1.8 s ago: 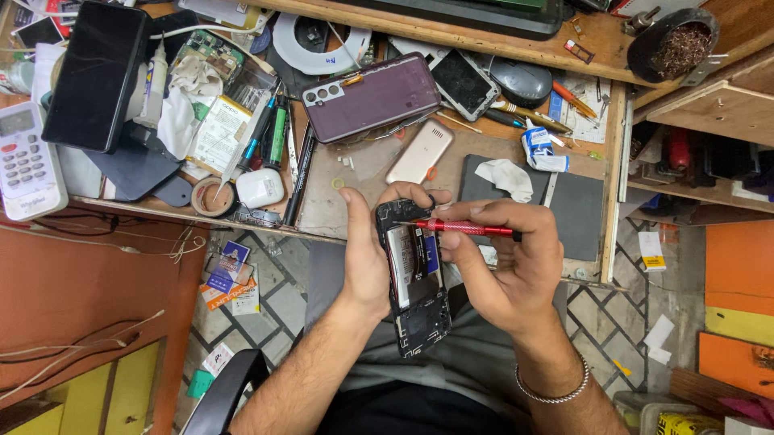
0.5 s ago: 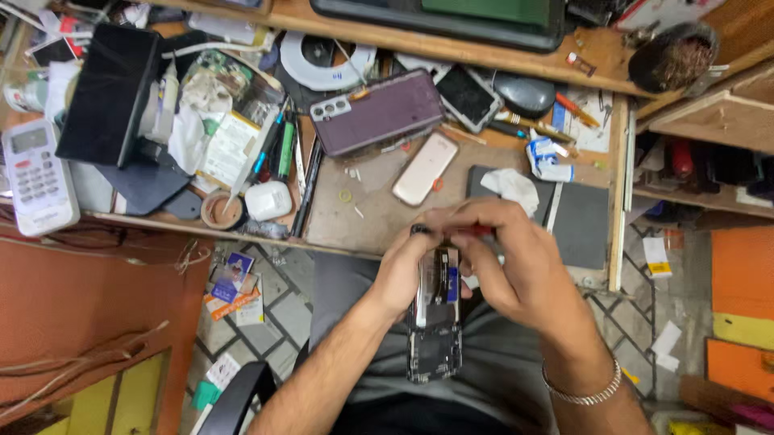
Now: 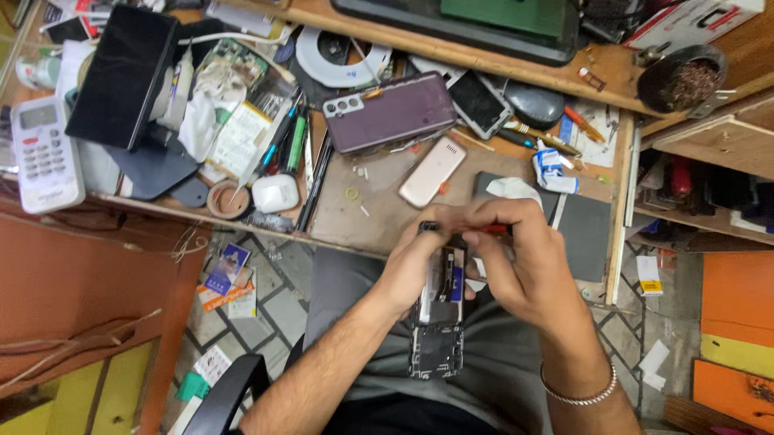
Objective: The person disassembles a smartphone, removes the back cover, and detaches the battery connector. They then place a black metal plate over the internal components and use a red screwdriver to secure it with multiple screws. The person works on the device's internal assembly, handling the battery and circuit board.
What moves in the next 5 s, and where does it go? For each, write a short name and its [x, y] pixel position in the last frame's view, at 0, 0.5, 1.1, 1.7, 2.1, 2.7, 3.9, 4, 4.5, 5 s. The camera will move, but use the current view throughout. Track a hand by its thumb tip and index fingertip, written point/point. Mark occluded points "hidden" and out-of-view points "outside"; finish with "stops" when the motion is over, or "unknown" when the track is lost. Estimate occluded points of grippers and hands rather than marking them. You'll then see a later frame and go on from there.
opened black smartphone with exposed battery: [439, 300] [433, 296] [370, 330] [363, 302] [387, 296] [398, 294] [400, 302] stops
red precision screwdriver: [485, 228] [461, 222] [412, 186] [402, 171] [451, 206] [470, 225] [477, 239] [478, 239] [470, 251] [495, 235]
left hand: [440, 230]/[462, 222] [435, 230]/[457, 222] [345, 264]/[376, 260] [338, 234]/[348, 235] [366, 225]/[384, 220] [386, 225]/[400, 231] [347, 213]/[429, 209] stops
right hand: [465, 227]/[484, 215] [456, 231]/[474, 211] [402, 187]/[426, 166] [392, 171]/[411, 151] [447, 206]/[471, 184] [458, 228]/[495, 205] [467, 243]/[499, 223] [467, 242]/[500, 223] [463, 255]/[497, 234] [486, 238]/[518, 216]

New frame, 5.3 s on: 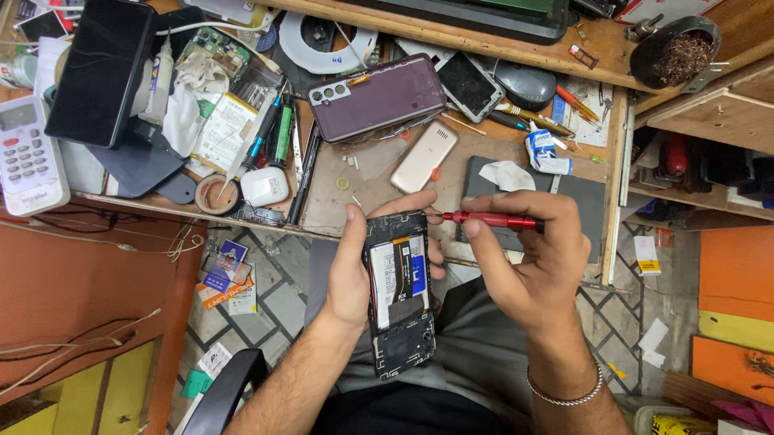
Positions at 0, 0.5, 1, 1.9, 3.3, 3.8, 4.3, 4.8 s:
opened black smartphone with exposed battery: [399, 292] [407, 290] [407, 288] [396, 312] [359, 298] [405, 293] [411, 288] [406, 285]
red precision screwdriver: [487, 219] [469, 209] [470, 207] [444, 232] [435, 183] [477, 208] [491, 218] [480, 231]
left hand: [347, 204]/[428, 196] [360, 196]/[433, 196] [366, 196]/[432, 199] [355, 223]/[422, 223] [324, 229]/[340, 237] [394, 216]/[415, 217] [409, 220]/[419, 221] [401, 216]/[420, 222]
right hand: [475, 223]/[508, 203] [472, 213]/[482, 197] [455, 214]/[473, 193] [440, 226]/[448, 214] [423, 183]/[442, 164] [470, 211]/[502, 186] [478, 222]/[519, 198] [469, 240]/[507, 215]

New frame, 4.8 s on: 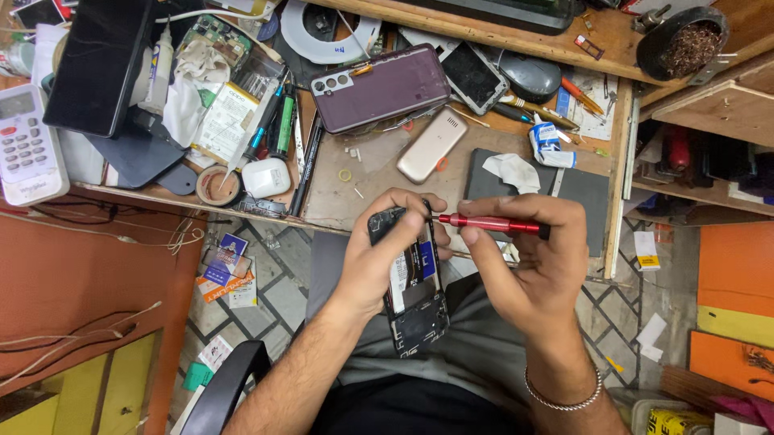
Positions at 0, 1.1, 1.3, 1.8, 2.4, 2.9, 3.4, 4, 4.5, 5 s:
opened black smartphone with exposed battery: [410, 278] [416, 283] [418, 277] [416, 284] [415, 285] [417, 285] [375, 229] [474, 281] [361, 286] [337, 281]
red precision screwdriver: [486, 224] [463, 214] [465, 197] [475, 197] [453, 205] [443, 204] [560, 236] [556, 230] [447, 148] [392, 111]
left hand: [406, 208]/[425, 214] [376, 194]/[436, 211] [378, 189]/[428, 207] [380, 193]/[431, 210] [387, 191]/[437, 215] [386, 191]/[433, 209] [299, 224]/[290, 174] [445, 259]/[497, 264] [330, 249]/[337, 189] [309, 241]/[317, 205]
right hand: [475, 232]/[514, 208] [455, 216]/[485, 198] [450, 201]/[477, 185] [438, 200]/[470, 186] [443, 209]/[455, 193] [445, 201]/[459, 188] [547, 230]/[547, 206] [522, 243]/[516, 216] [458, 143]/[449, 144] [384, 116]/[391, 104]

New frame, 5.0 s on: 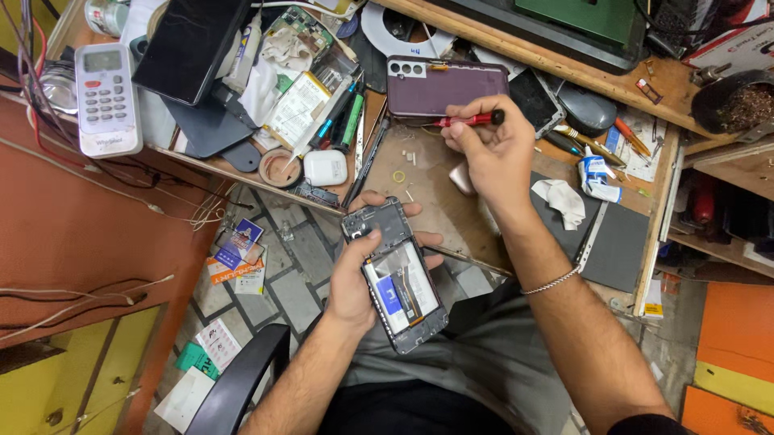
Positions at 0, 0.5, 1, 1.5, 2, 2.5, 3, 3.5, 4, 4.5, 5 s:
opened black smartphone with exposed battery: [394, 277] [393, 279] [390, 276] [382, 272] [374, 273] [394, 281] [436, 287] [443, 278] stops
red precision screwdriver: [466, 121] [461, 124] [453, 127] [452, 128] [462, 175] [487, 189] [514, 217] [506, 242] [494, 265] [505, 263] [534, 253]
left hand: [374, 233]/[383, 199] [364, 228]/[376, 208] [367, 226]/[380, 196] [350, 223]/[363, 207] [329, 213]/[345, 210] [378, 220]/[387, 212] [438, 228]/[445, 229] [443, 219]/[448, 219] [371, 196]/[445, 206] [373, 196]/[445, 207] [383, 197]/[448, 204]
right hand: [457, 125]/[465, 114] [452, 127]/[471, 105] [448, 130]/[462, 108] [442, 131]/[457, 106] [454, 176]/[471, 150] [486, 187]/[508, 160] [518, 217]/[543, 186] [501, 243]/[537, 228] [485, 271]/[520, 251] [497, 265]/[533, 246] [522, 255]/[557, 237]

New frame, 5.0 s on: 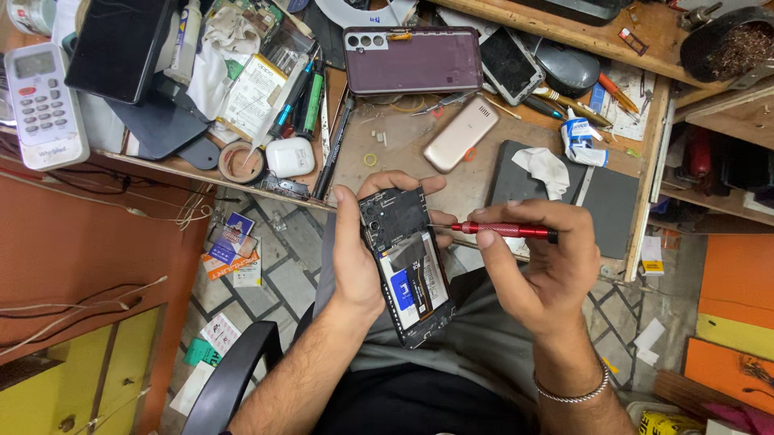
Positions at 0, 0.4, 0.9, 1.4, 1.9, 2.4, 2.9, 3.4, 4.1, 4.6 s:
opened black smartphone with exposed battery: [406, 265] [407, 265] [406, 261] [400, 260] [402, 264] [401, 266] [397, 266] [332, 253] [342, 259] [407, 275]
red precision screwdriver: [498, 230] [490, 230] [470, 215] [462, 210] [462, 214] [448, 217] [432, 225] [464, 125] [448, 144] [478, 183]
left hand: [335, 185]/[408, 185] [340, 186]/[409, 187] [340, 182]/[403, 184] [337, 178]/[396, 183] [339, 182]/[395, 190] [336, 185]/[391, 192] [330, 188]/[385, 193] [266, 203]/[288, 195] [310, 197]/[319, 192] [393, 203]/[412, 201]
right hand: [488, 233]/[520, 210] [479, 230]/[505, 209] [465, 222]/[485, 197] [455, 217]/[477, 196] [451, 222]/[478, 195] [450, 216]/[471, 206] [441, 214]/[461, 217] [447, 127]/[478, 98] [437, 143]/[462, 118] [472, 182]/[503, 153]

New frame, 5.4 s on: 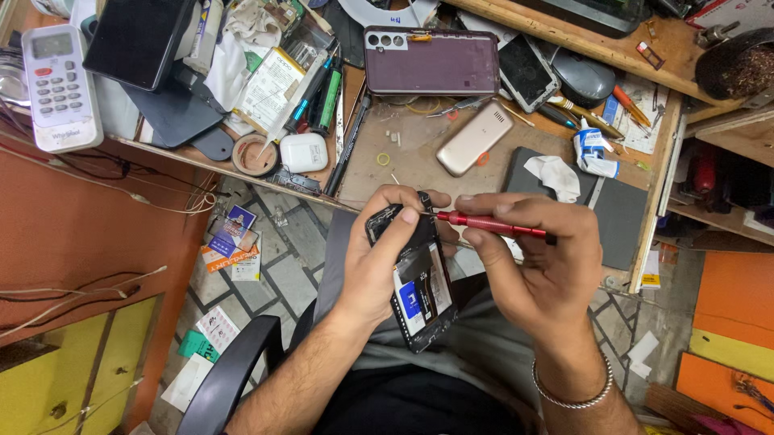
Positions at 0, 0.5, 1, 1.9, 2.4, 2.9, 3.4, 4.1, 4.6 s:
opened black smartphone with exposed battery: [414, 272] [409, 282] [419, 289] [465, 309] [463, 299] [467, 300] [471, 308] [407, 303] [405, 292]
red precision screwdriver: [489, 224] [459, 233] [458, 236] [516, 235] [496, 224] [505, 223] [480, 231] [395, 158] [460, 171]
left hand: [411, 209]/[419, 208] [335, 201]/[421, 210] [360, 207]/[437, 219] [449, 206]/[492, 235] [423, 201]/[496, 228] [428, 195]/[510, 231] [434, 212]/[482, 224] [332, 238]/[385, 247] [373, 217]/[392, 217]
right hand: [475, 227]/[520, 210] [450, 240]/[491, 219] [448, 251]/[477, 223] [492, 229]/[528, 218] [484, 225]/[519, 207] [492, 225]/[513, 202] [491, 221]/[517, 221] [387, 163]/[403, 142] [456, 169]/[475, 152]

